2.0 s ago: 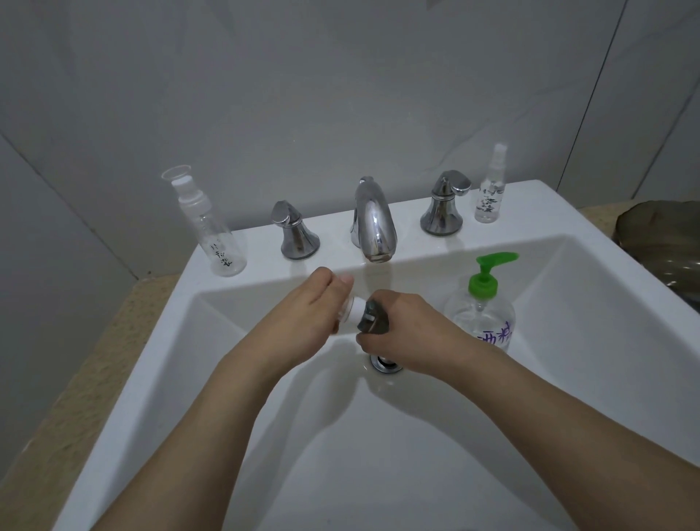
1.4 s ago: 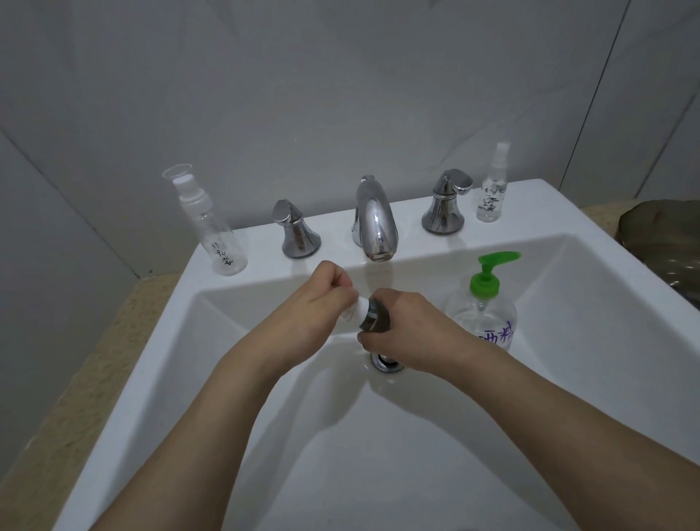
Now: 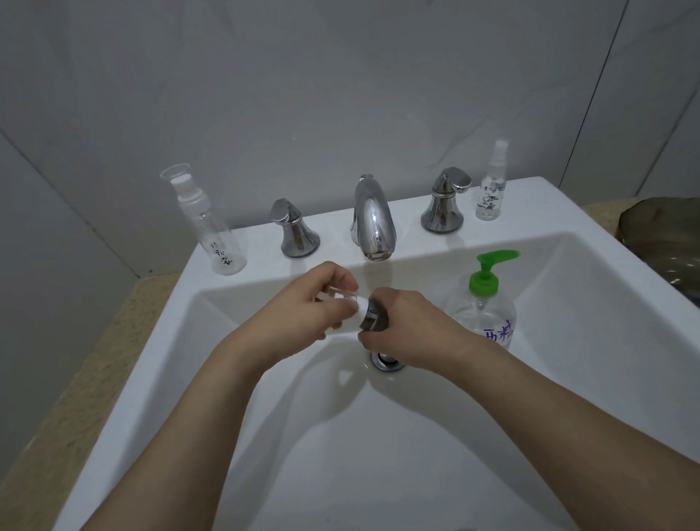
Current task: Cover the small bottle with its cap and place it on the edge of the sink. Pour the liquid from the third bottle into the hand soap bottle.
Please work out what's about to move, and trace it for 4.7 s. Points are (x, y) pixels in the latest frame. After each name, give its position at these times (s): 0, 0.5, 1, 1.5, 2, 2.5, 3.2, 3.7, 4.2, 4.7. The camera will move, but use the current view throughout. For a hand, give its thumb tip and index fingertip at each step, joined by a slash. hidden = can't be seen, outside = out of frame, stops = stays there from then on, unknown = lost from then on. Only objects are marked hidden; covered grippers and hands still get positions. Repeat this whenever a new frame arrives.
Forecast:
small bottle of blue liquid with white cap: (370, 314) (369, 317) (367, 314) (367, 317) (366, 319) (340, 312) (260, 259) (266, 243) (260, 238) (259, 237)
white spray top with clear cover: (182, 184) (182, 184) (182, 184) (182, 184) (182, 184) (182, 184) (182, 184) (182, 184) (182, 184) (174, 203)
left hand: (356, 301)/(357, 294) (362, 300)/(349, 302) (358, 312)/(354, 299) (361, 321)/(355, 306) (361, 325)/(357, 310) (340, 311)/(333, 299) (272, 248)/(249, 253) (278, 254)/(258, 240) (278, 257)/(263, 260) (226, 240)/(170, 240)
right hand: (360, 333)/(367, 320) (360, 335)/(369, 323) (355, 335)/(365, 326) (357, 343)/(371, 333) (357, 346)/(371, 335) (342, 348)/(355, 305) (311, 330)/(319, 318) (302, 341)/(313, 327) (301, 346)/(310, 334) (296, 345)/(307, 328)

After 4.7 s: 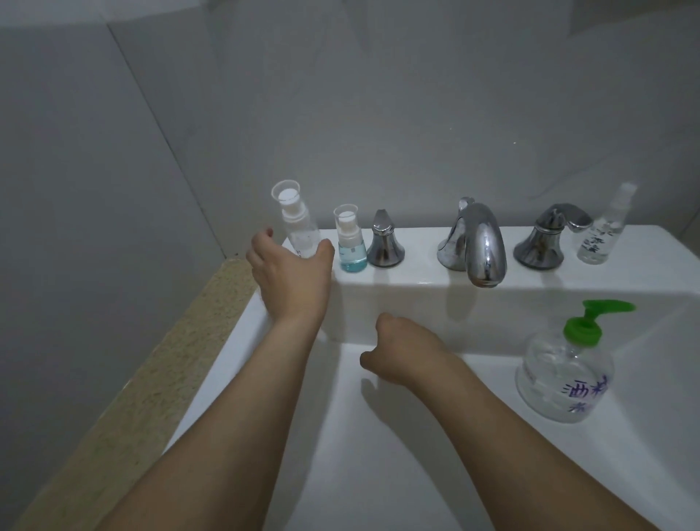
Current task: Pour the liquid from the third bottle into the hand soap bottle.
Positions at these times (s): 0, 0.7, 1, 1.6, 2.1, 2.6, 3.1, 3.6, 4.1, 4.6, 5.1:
tall clear bottle with black writing: (304, 238) (367, 314) (404, 340) (422, 360) (424, 347) (431, 349) (433, 357) (433, 358) (436, 348) (426, 350) (406, 335)
white spray top with clear cover: (290, 200) (328, 256) (380, 294) (392, 335) (389, 338) (398, 339) (398, 352) (398, 355) (389, 343) (387, 295) (319, 261)
left hand: (324, 240)/(274, 231) (365, 260)/(361, 276) (413, 322)/(402, 313) (399, 355)/(405, 334) (397, 309)/(388, 351) (402, 314)/(402, 330) (410, 329)/(389, 360) (417, 331)/(399, 371) (401, 321)/(386, 362) (397, 304)/(392, 295) (332, 267)/(317, 262)
right hand: (368, 351)/(380, 338) (405, 368)/(419, 327) (406, 372)/(412, 330) (432, 385)/(436, 367) (428, 369)/(427, 345) (439, 370)/(434, 347) (446, 374)/(435, 352) (449, 371)/(435, 351) (452, 368)/(445, 348) (428, 377)/(432, 353) (400, 359)/(409, 338)

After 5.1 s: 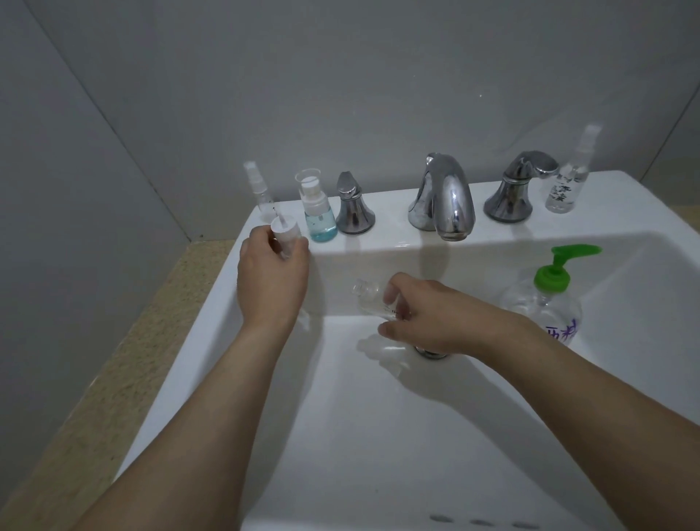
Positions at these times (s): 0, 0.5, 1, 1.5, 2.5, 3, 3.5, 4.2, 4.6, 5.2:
tall clear bottle with black writing: (382, 301) (381, 304) (398, 307) (551, 334) (598, 289) (584, 292) (583, 297) (582, 296) (584, 283) (576, 293)
hand soap bottle with green pump: (545, 308) (545, 308) (545, 308) (545, 308) (554, 322) (549, 321) (533, 324) (535, 325) stops
left hand: (299, 237)/(284, 234) (299, 241)/(293, 249) (284, 261)/(292, 257) (412, 307)/(414, 312) (526, 246)/(541, 272) (546, 242)/(540, 273) (530, 251)/(534, 273) (532, 249)/(523, 272) (531, 256)/(532, 285) (515, 259)/(536, 272)
right hand: (376, 325)/(384, 303) (376, 329)/(385, 306) (395, 335)/(403, 312) (535, 366)/(545, 344) (602, 317)/(605, 295) (583, 332)/(581, 311) (584, 324)/(586, 311) (589, 314)/(598, 288) (586, 310)/(597, 290) (568, 320)/(598, 308)

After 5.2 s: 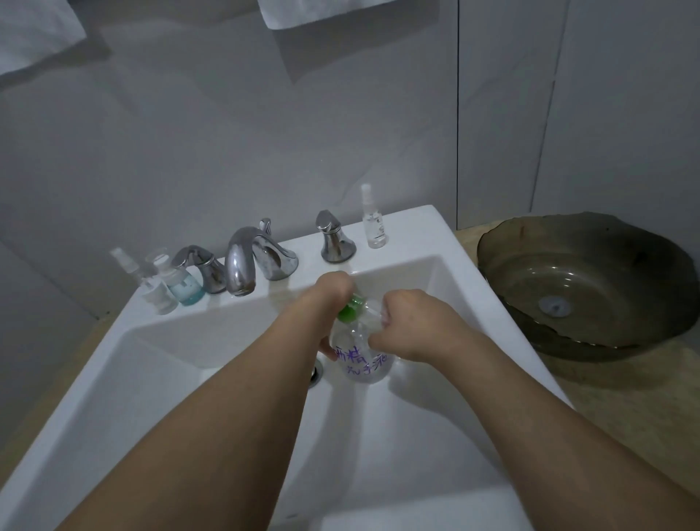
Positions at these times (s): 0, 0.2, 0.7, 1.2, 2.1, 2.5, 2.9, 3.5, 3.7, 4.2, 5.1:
tall clear bottle with black writing: (375, 314) (374, 307) (378, 299) (378, 306) (380, 306) (379, 304) (380, 298) (380, 305) (380, 305) (379, 298) (378, 304)
left hand: (340, 292)/(346, 302) (349, 289)/(355, 312) (349, 287)/(360, 312) (341, 293)/(345, 309) (346, 297)/(350, 309) (344, 289)/(353, 312) (349, 286)/(354, 307) (336, 285)/(336, 295) (347, 303)/(347, 310) (348, 286)/(355, 309) (338, 293)/(346, 308)
right hand: (373, 337)/(391, 323) (374, 331)/(390, 318) (378, 323)/(388, 306) (378, 330)/(386, 312) (378, 326)/(385, 308) (376, 324)/(383, 307) (377, 318)/(383, 299) (376, 324)/(384, 309) (375, 325)/(382, 308) (376, 319)/(382, 301) (373, 324)/(381, 306)

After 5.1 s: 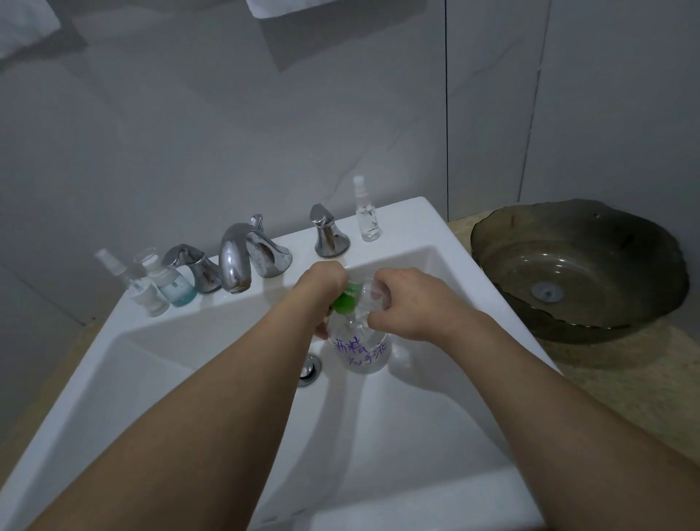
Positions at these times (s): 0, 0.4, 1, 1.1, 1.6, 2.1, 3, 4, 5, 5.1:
left hand: (333, 286)/(342, 301) (336, 291)/(338, 321) (329, 292)/(341, 309) (329, 293)/(339, 309) (339, 280)/(345, 314) (327, 292)/(340, 308) (340, 278)/(345, 314) (336, 281)/(347, 310) (326, 291)/(338, 302) (325, 293)/(339, 304)

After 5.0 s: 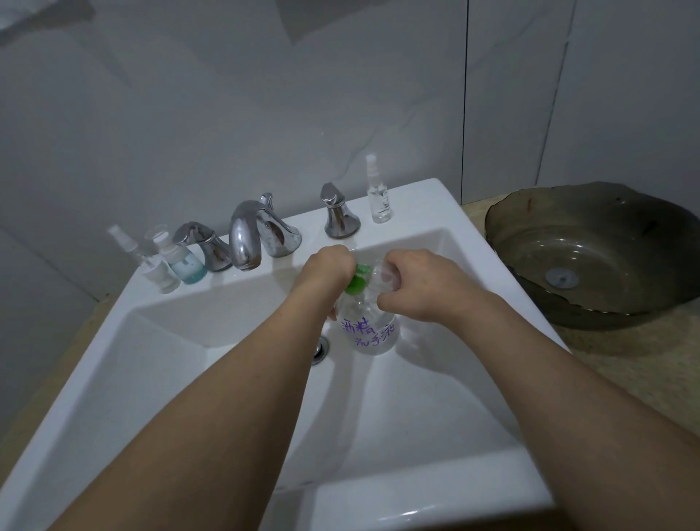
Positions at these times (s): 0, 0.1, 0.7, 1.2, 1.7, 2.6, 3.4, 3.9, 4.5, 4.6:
left hand: (335, 273)/(347, 284) (334, 275)/(348, 287) (347, 265)/(354, 299) (335, 275)/(350, 284) (346, 261)/(355, 295) (338, 273)/(350, 280) (342, 268)/(350, 294) (334, 273)/(349, 285) (353, 257)/(351, 295) (354, 262)/(354, 295)

